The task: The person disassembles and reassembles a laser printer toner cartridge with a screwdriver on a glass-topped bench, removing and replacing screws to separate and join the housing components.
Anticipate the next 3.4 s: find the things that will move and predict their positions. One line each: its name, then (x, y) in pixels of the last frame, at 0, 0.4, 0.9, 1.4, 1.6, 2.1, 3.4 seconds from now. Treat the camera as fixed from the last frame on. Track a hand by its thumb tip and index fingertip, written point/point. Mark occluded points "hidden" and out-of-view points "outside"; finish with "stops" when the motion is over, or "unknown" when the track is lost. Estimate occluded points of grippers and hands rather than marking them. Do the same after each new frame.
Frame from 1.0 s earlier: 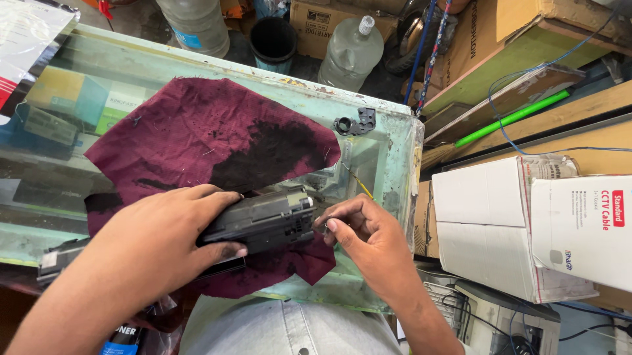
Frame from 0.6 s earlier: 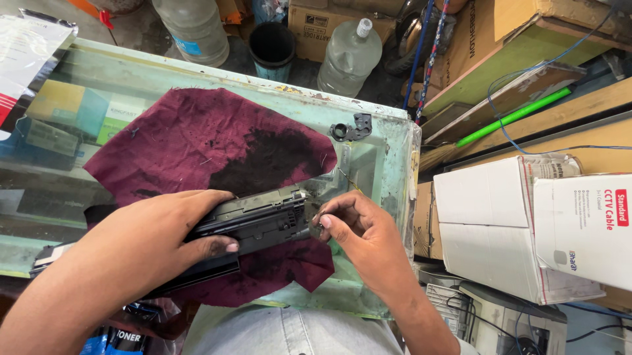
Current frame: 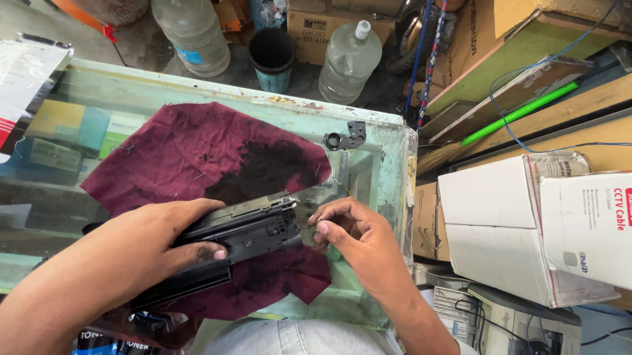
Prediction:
black toner cartridge: (205, 240) (205, 231) (203, 227) (204, 234) (208, 240) (209, 241) (204, 265)
left hand: (224, 254)/(226, 217) (228, 249)/(228, 212) (223, 240)/(215, 203) (219, 250)/(208, 204) (223, 259)/(212, 209) (222, 257)/(212, 206) (142, 293)/(133, 239)

